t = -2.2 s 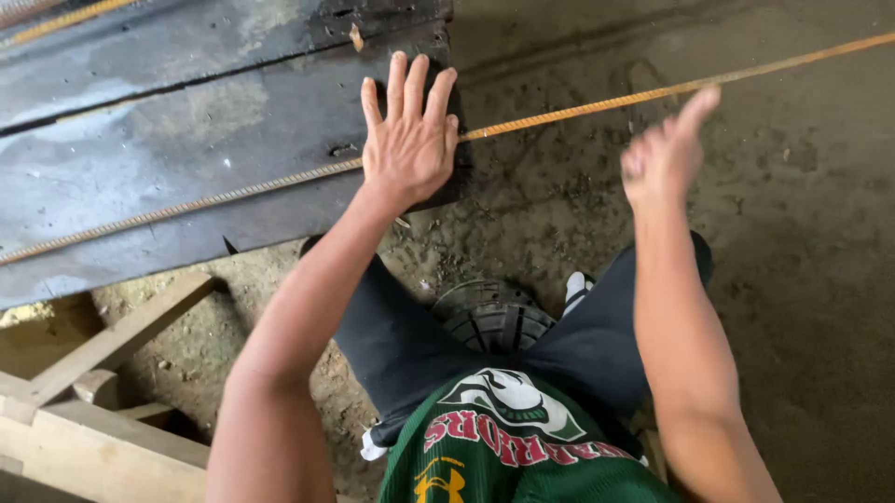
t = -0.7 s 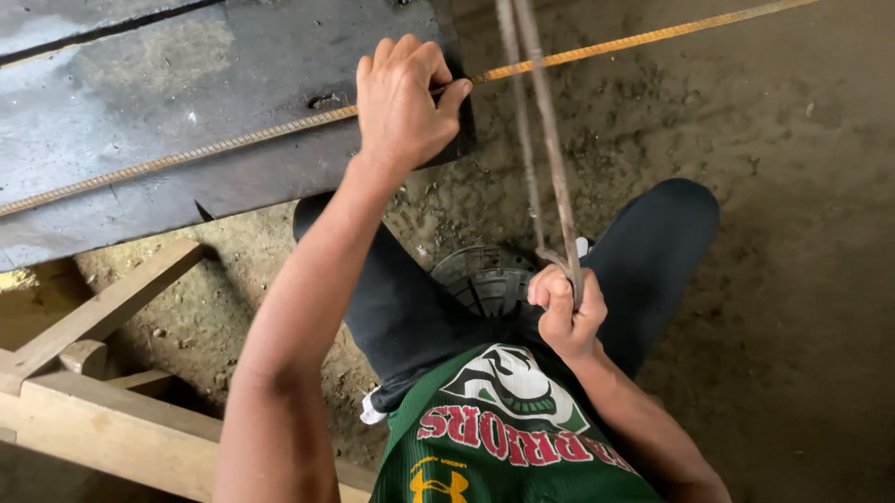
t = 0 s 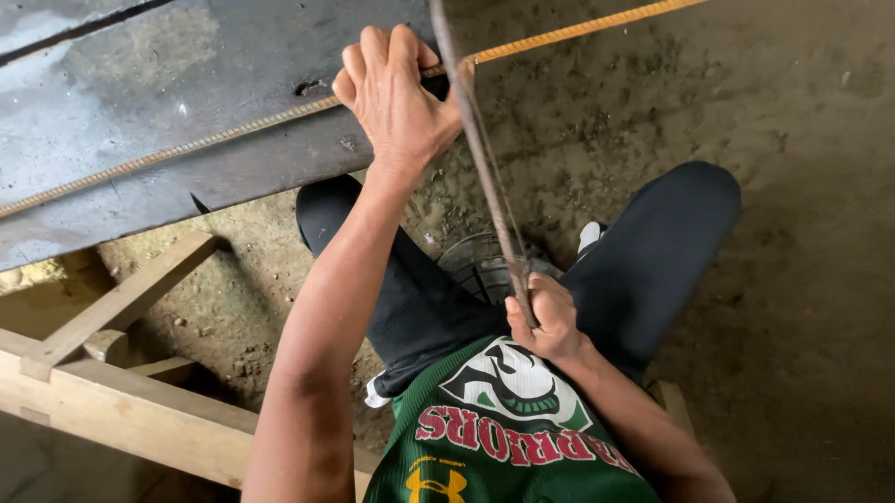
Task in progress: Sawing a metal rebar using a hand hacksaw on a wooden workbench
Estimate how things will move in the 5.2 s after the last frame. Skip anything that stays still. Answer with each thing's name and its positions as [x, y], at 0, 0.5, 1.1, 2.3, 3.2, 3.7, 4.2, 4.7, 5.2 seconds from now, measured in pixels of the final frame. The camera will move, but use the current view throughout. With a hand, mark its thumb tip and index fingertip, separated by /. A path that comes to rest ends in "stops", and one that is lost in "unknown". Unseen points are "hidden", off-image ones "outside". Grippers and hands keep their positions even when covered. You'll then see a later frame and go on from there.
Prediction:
metal hand hacksaw: [485, 161] [481, 150] [503, 140] [506, 120] [515, 105] [505, 118] [514, 133] stops
right hand: [509, 303]/[538, 320] [510, 290]/[535, 306] [518, 292]/[519, 299] [517, 250]/[522, 269] [520, 242]/[530, 261] [516, 256]/[527, 275] [530, 286]/[534, 308] [534, 289]/[535, 306] [533, 281]/[536, 300]

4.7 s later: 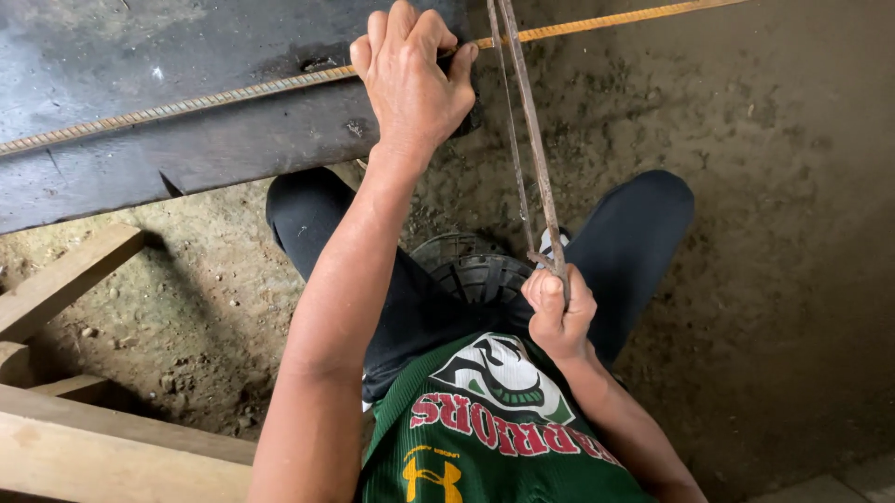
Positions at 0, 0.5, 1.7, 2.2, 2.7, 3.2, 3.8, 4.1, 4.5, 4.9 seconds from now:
metal hand hacksaw: [533, 129] [531, 126] [509, 103] [515, 55] [517, 58] [520, 60] [525, 126] [515, 7] outside [525, 110]
left hand: [468, 54]/[442, 58] [466, 52]/[440, 57] [460, 40]/[436, 43] [462, 44]/[436, 51] [460, 34]/[435, 42] [464, 38]/[440, 45] [467, 35]/[442, 44] [463, 36]/[439, 45] [465, 36]/[440, 46] [470, 38]/[443, 45]
right hand: [547, 280]/[542, 297] [546, 272]/[542, 291] [517, 259]/[513, 268] [526, 195]/[524, 211] [524, 189]/[525, 210] [530, 198]/[528, 221] [548, 261]/[547, 281] [517, 151]/[519, 178] [519, 153]/[516, 177] [546, 254]/[539, 268]

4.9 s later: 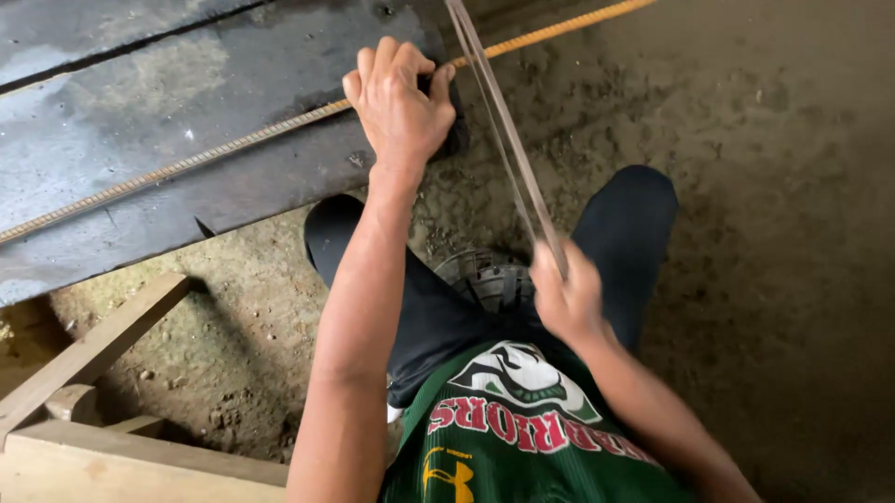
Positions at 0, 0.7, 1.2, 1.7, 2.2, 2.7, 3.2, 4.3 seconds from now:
metal hand hacksaw: [506, 126] [468, 20] [474, 35] [489, 41] [473, 43] [483, 66] [500, 105] [532, 134]
right hand: [543, 255]/[540, 270] [486, 134]/[485, 148] [491, 156]/[496, 176] [504, 152]/[504, 175] [507, 155]/[506, 191] [534, 200]/[531, 233] [538, 243]/[539, 257] [583, 256]/[569, 290]

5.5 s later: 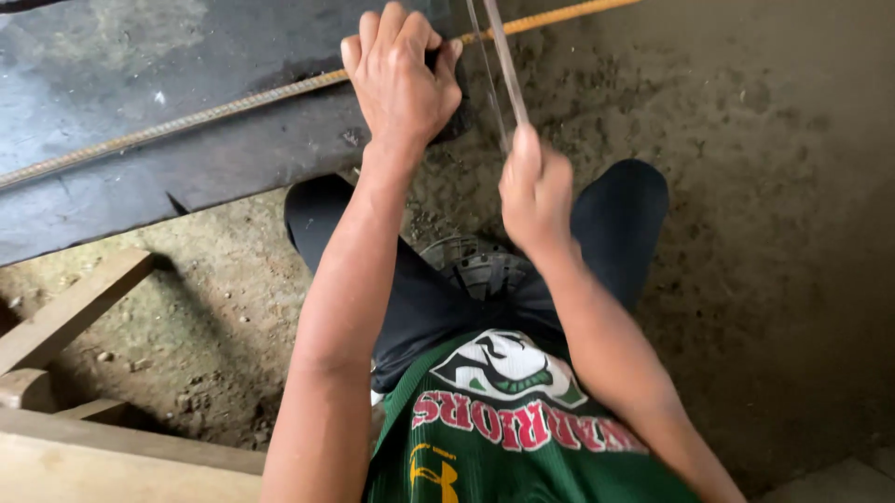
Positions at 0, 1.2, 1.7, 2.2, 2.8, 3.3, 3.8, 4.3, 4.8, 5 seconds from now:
metal hand hacksaw: [496, 31] [508, 113] [505, 62] [497, 6] [491, 8] [509, 102] [520, 136] [514, 34] [485, 5] outside
long rusty steel rebar: [441, 47] [446, 58] [445, 58] [444, 59] [443, 60] [445, 58] [447, 58] [447, 57] [444, 58] [441, 67]
left hand: [455, 37]/[430, 52] [460, 51]/[436, 64] [459, 53]/[437, 65] [459, 52]/[434, 66] [455, 59]/[433, 70] [454, 59]/[431, 70] [460, 61]/[437, 69] [461, 55]/[438, 66] [450, 60]/[431, 70] [440, 80]/[428, 77]
right hand: [518, 141]/[524, 190] [548, 265]/[537, 296] [537, 211]/[534, 249] [514, 143]/[514, 180] [508, 140]/[504, 175] [540, 242]/[528, 267] [560, 280]/[547, 313] [542, 176]/[538, 217] [505, 134]/[498, 168] [494, 128]/[478, 163]

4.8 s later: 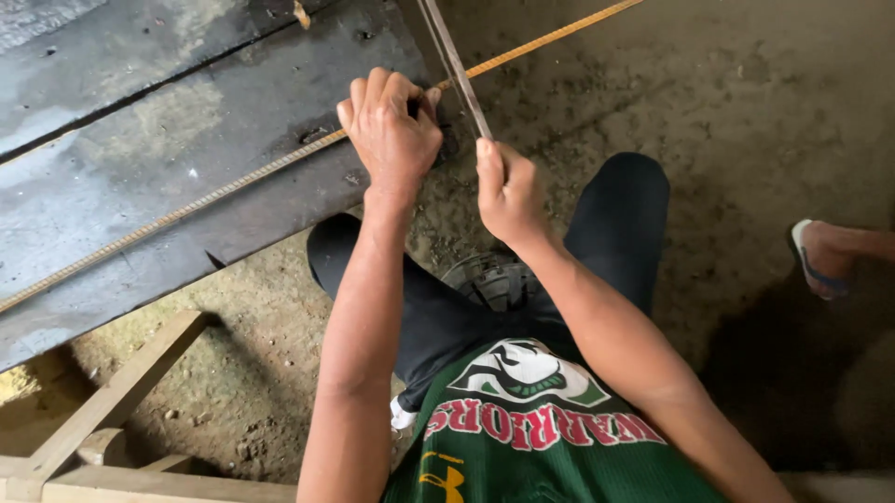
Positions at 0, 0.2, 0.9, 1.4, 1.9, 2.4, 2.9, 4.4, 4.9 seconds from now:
metal hand hacksaw: [447, 45] [433, 18] [466, 52] [461, 42] [460, 37] [460, 33] [459, 49] [472, 78] [452, 52]
left hand: [430, 96]/[413, 108] [424, 114]/[411, 114] [459, 166]/[460, 154] [488, 171]/[490, 165] [459, 100]/[477, 102] [402, 121]/[395, 143] [428, 96]/[419, 101] stops
right hand: [485, 151]/[487, 182] [476, 147]/[468, 181] [514, 124]/[506, 191] [506, 125]/[499, 185] [507, 130]/[500, 191] [505, 137]/[509, 183] [500, 154]/[505, 192] [519, 200]/[525, 232] [491, 160]/[492, 186]

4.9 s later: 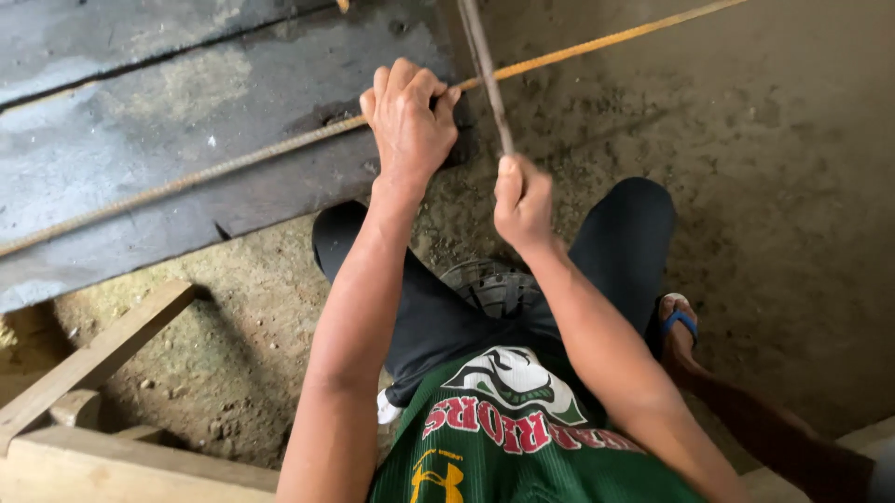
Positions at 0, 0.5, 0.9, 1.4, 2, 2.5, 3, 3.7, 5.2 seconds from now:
metal hand hacksaw: [481, 56] [499, 73] [506, 139] [509, 129] [506, 134] [547, 126] [553, 114] [544, 112] [546, 116]
long rusty steel rebar: [441, 92] [443, 92] [441, 92] [442, 93] [448, 96] [476, 95] [465, 90] [456, 86] [475, 81]
left hand: [453, 92]/[436, 104] [454, 92]/[438, 103] [454, 92]/[438, 101] [456, 91]/[440, 101] [461, 91]/[447, 94] [496, 96]/[483, 95] [476, 56]/[453, 86] [475, 83]/[462, 65] [492, 78]/[476, 74]
right hand: [506, 166]/[503, 191] [526, 186]/[527, 222] [544, 265]/[538, 287] [545, 253]/[540, 282] [546, 257]/[541, 284] [584, 248]/[569, 287] [594, 238]/[592, 272] [587, 233]/[577, 275] [585, 244]/[590, 279]

